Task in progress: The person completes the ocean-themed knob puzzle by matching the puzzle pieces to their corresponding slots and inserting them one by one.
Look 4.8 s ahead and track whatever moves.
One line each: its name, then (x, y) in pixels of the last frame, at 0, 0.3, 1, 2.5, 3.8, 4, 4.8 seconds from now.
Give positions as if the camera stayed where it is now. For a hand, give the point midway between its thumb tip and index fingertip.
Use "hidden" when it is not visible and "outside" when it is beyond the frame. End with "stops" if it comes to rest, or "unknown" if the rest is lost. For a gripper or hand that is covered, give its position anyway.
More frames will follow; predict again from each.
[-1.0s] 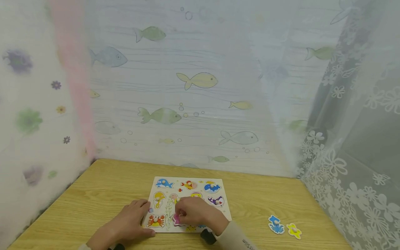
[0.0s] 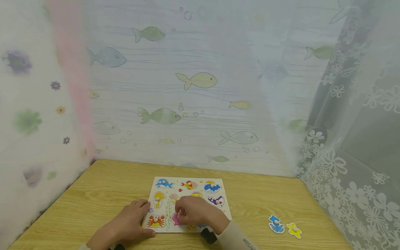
blue squid puzzle piece: (276, 224) (276, 224) (276, 224) (276, 224) (275, 224) (275, 224) (258, 218)
right hand: (176, 217) (180, 213) (212, 208) (260, 216) (271, 223) (271, 223) (254, 216)

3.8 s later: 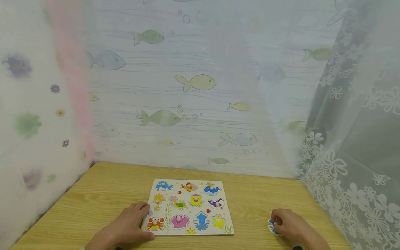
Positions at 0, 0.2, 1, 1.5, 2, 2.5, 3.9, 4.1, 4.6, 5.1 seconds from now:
blue squid puzzle piece: (275, 226) (275, 226) (258, 220) (236, 217) (222, 218) (211, 219) (201, 221) stops
right hand: (272, 225) (272, 225) (254, 218) (235, 215) (220, 215) (210, 216) (202, 216) (202, 216) (201, 217) (199, 219)

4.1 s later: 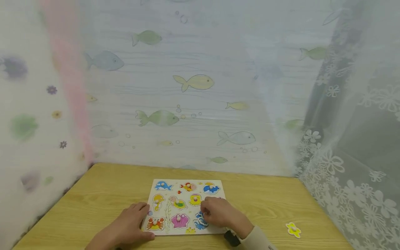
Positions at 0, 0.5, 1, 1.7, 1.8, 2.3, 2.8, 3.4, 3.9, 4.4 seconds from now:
right hand: (202, 215) (200, 216) (198, 219) (198, 219) (198, 219) (215, 215) (243, 214) (270, 218) (282, 222) (284, 226)

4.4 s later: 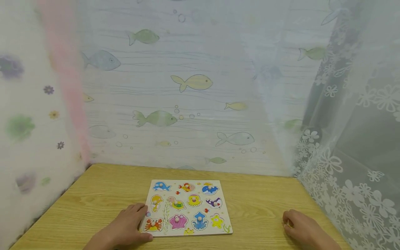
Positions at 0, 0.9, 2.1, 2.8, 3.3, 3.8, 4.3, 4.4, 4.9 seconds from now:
yellow starfish puzzle piece: hidden (289, 230) (260, 218) (237, 218) (227, 218) (217, 220) stops
right hand: (283, 226) (289, 231) (260, 218) (237, 217) (228, 217) (219, 219) (215, 219) stops

